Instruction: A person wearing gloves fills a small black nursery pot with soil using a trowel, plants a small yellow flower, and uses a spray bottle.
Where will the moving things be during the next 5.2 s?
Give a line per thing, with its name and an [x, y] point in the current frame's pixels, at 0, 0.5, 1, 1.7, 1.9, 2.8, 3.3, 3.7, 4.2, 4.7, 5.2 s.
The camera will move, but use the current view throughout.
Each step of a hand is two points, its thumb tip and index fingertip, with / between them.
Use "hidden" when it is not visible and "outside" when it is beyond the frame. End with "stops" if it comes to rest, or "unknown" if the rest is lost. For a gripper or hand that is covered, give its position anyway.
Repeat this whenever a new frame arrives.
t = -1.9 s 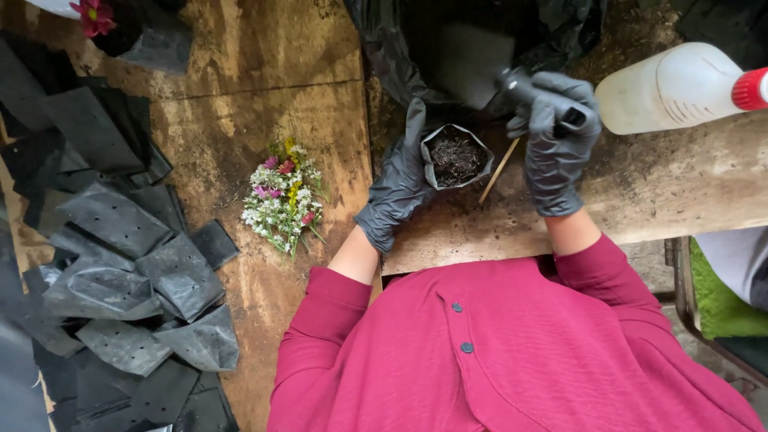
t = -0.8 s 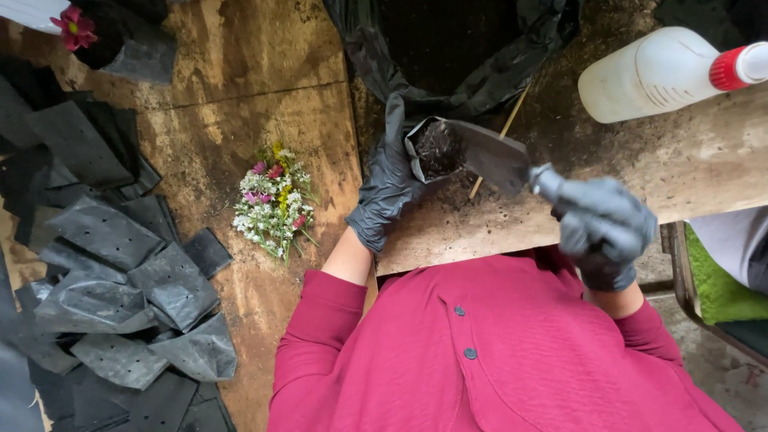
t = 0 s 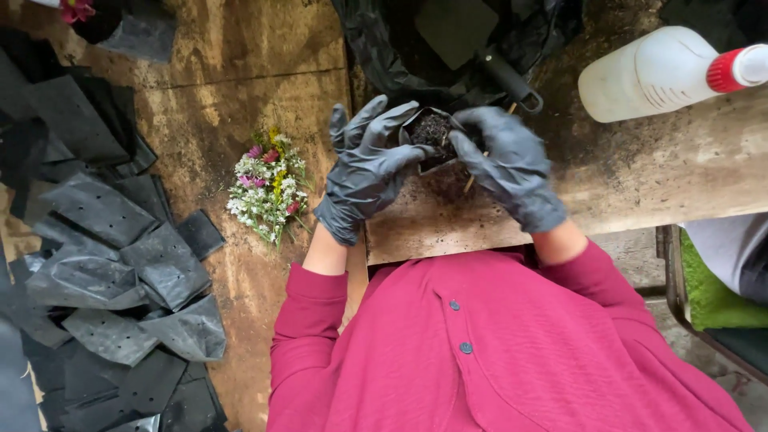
small black nursery pot with soil: [433, 139] [452, 145] [448, 144] [407, 133] [406, 134] [406, 134] [415, 143] [420, 147] [416, 146] [414, 148] [431, 145]
thin wooden stick: [475, 174] [475, 174] [475, 174] [585, 142] [592, 123] [459, 128] [473, 172] [460, 155] [429, 145] [471, 162] [518, 156]
left hand: [413, 146]/[429, 153] [433, 147]/[416, 105] [451, 169]/[425, 105] [393, 161]/[396, 139] [431, 172]/[415, 153] [399, 192]/[364, 130] [437, 173]/[384, 101] [441, 176]/[413, 128] [415, 178]/[417, 171] [425, 195]/[374, 119] [446, 180]/[390, 106]
right hand: [472, 120]/[480, 108] [477, 174]/[482, 108] [461, 165]/[465, 108] [565, 134]/[578, 140] [575, 110]/[607, 110] [437, 128]/[443, 122] [456, 163]/[455, 166] [442, 151]/[440, 152] [419, 154]/[425, 155] [468, 157]/[475, 153] [516, 144]/[530, 141]

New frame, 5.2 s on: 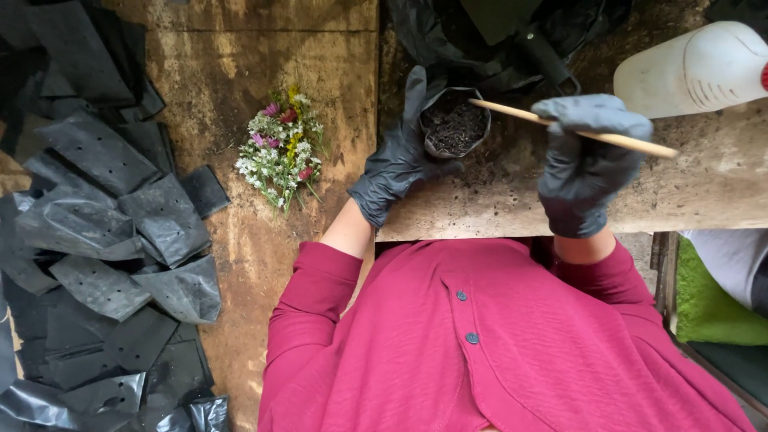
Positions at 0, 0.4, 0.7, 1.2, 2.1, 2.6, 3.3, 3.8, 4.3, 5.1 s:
metal trowel with black handle: [523, 34] [523, 34] [523, 34] [518, 37] [508, 41] [531, 57] [554, 146] [555, 150] [557, 30] [528, 36]
small black nursery pot with soil: [455, 124] [464, 138] [457, 133] [462, 134] [463, 126] [462, 124] [459, 124] [456, 126] [457, 120] [455, 127]
thin wooden stick: [572, 127] [604, 139] [508, 118] [541, 176] stops
left hand: [466, 162]/[421, 76] [467, 169]/[439, 90] [473, 163]/[437, 84] [466, 175]/[441, 97] [468, 163]/[431, 82] [466, 159]/[429, 79] [466, 155]/[429, 82] [462, 154]/[430, 87] [461, 151]/[424, 82] [424, 169]/[432, 91]
right hand: [563, 120]/[578, 119] [605, 127]/[609, 120] [510, 137]/[504, 113] [499, 143]/[497, 97] [533, 74]/[542, 45] [578, 108]/[583, 70] [618, 177]/[627, 153] [637, 156]/[654, 174] [605, 57]/[641, 47] [510, 115]/[509, 83]

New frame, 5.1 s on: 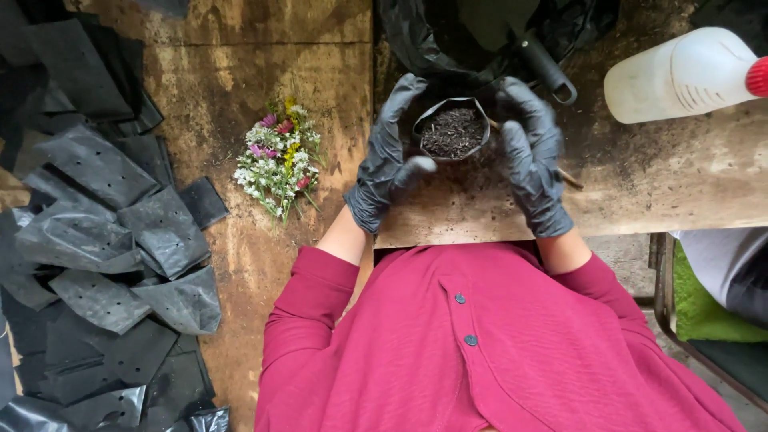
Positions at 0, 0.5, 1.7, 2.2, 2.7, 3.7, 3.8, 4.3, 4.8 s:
yellow flower sprig: [292, 152] [292, 152] [292, 152] [292, 152] [288, 161] [260, 162] [293, 159] [471, 173] [539, 155]
left hand: [423, 174]/[429, 96] [428, 124]/[425, 90] [455, 164]/[419, 97] [273, 173]/[268, 163] [289, 196]/[283, 188] [253, 176]/[242, 170] [290, 169]/[274, 162] [456, 180]/[442, 141] [405, 158]/[404, 128]
right hand: [506, 119]/[504, 87] [483, 148]/[479, 101] [501, 159]/[498, 158] [512, 149]/[505, 150] [506, 163]/[497, 159] [506, 163]/[498, 160] [506, 163]/[495, 162] [476, 203]/[471, 167] [524, 161]/[532, 142]

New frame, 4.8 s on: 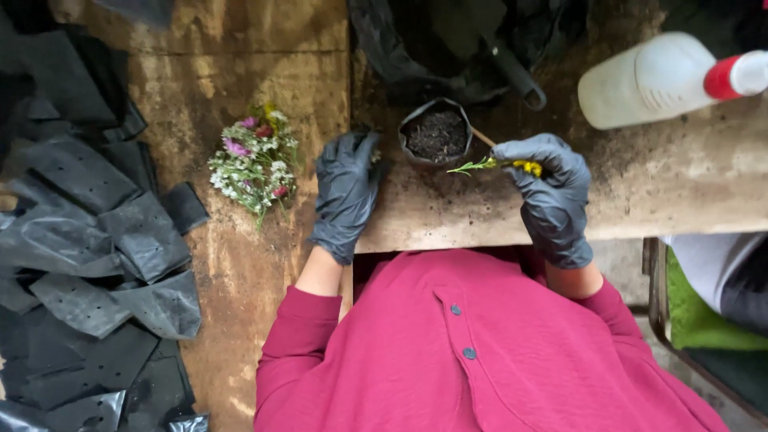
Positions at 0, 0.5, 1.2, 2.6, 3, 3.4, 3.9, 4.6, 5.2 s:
small black nursery pot with soil: [436, 134] [436, 134] [436, 134] [436, 134] [431, 153] [427, 152] [417, 143] stops
yellow flower sprig: [504, 164] [505, 140] [465, 135] [432, 142] [432, 142] [432, 142] [431, 137] [414, 134] [425, 138]
tiny white flower sprig: [374, 151] [289, 173] hidden hidden hidden hidden hidden hidden hidden
left hand: [382, 167]/[379, 137] [307, 165]/[293, 141] [373, 146]/[385, 137] [387, 142]/[385, 127] [395, 146]/[371, 106] [412, 183]/[390, 126] [387, 154]/[380, 127] [382, 156]/[385, 135] [381, 155]/[386, 134]
right hand: [490, 170]/[497, 151] [490, 133]/[500, 119] [459, 128]/[435, 119] [474, 127]/[458, 106] [477, 172]/[471, 122] [464, 189]/[464, 138] [424, 145]/[427, 118] [409, 139]/[411, 133] [418, 133]/[429, 120]

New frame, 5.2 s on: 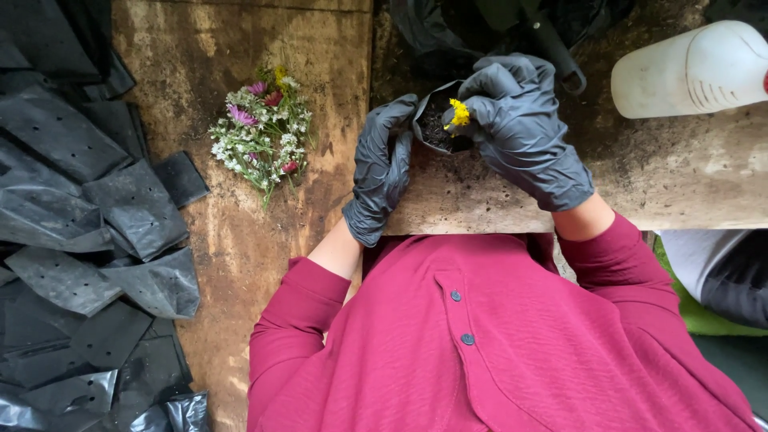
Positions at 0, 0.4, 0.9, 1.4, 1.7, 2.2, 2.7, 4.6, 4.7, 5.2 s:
yellow flower sprig: [457, 114] [475, 94] [452, 113] [453, 118] [446, 120] [458, 110] stops
white spray bottle with red nozzle: [696, 70] [696, 70] [696, 70] [696, 70] [696, 70] [696, 70] [696, 70] [696, 70] [693, 68] [605, 197]
left hand: [402, 130]/[410, 107] [403, 130]/[410, 107] [403, 127]/[411, 106] [402, 127]/[411, 107] [402, 129]/[411, 108] [412, 137]/[416, 116] [446, 152]/[438, 101] [456, 165]/[415, 92] [440, 144]/[411, 87] [404, 139]/[389, 88]
right hand: [450, 108]/[461, 94] [465, 101]/[484, 80] [449, 109]/[462, 104] [451, 113]/[457, 95] [452, 112]/[453, 107] [488, 108]/[478, 87] [483, 117]/[460, 95] [765, 66]/[761, 43] outside/[760, 22] [565, 165]/[549, 125]

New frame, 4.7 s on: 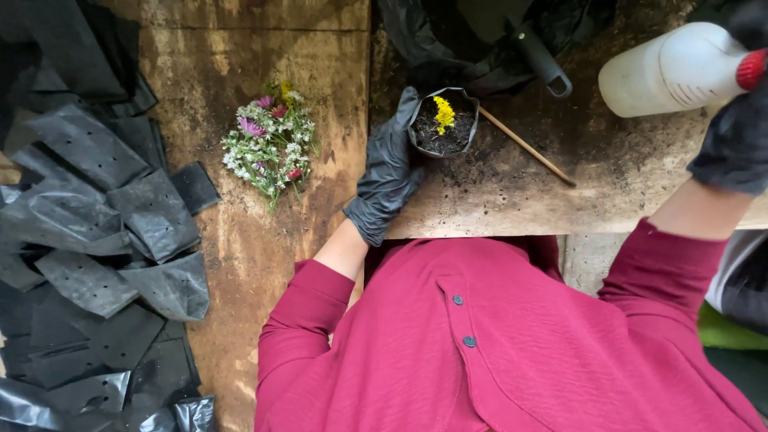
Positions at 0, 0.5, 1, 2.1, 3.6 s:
white spray bottle with red nozzle: [679, 70] [594, 191] [577, 188] [556, 187] [646, 75]
left hand: [438, 150]/[408, 96] [401, 143]/[385, 96] [382, 130]/[371, 104] [380, 130]/[374, 106] [429, 168]/[396, 94]
right hand: outside/[742, 23] [552, 161]/[536, 124] [526, 150]/[529, 116] [511, 151]/[507, 117] [763, 27]/[706, 66]

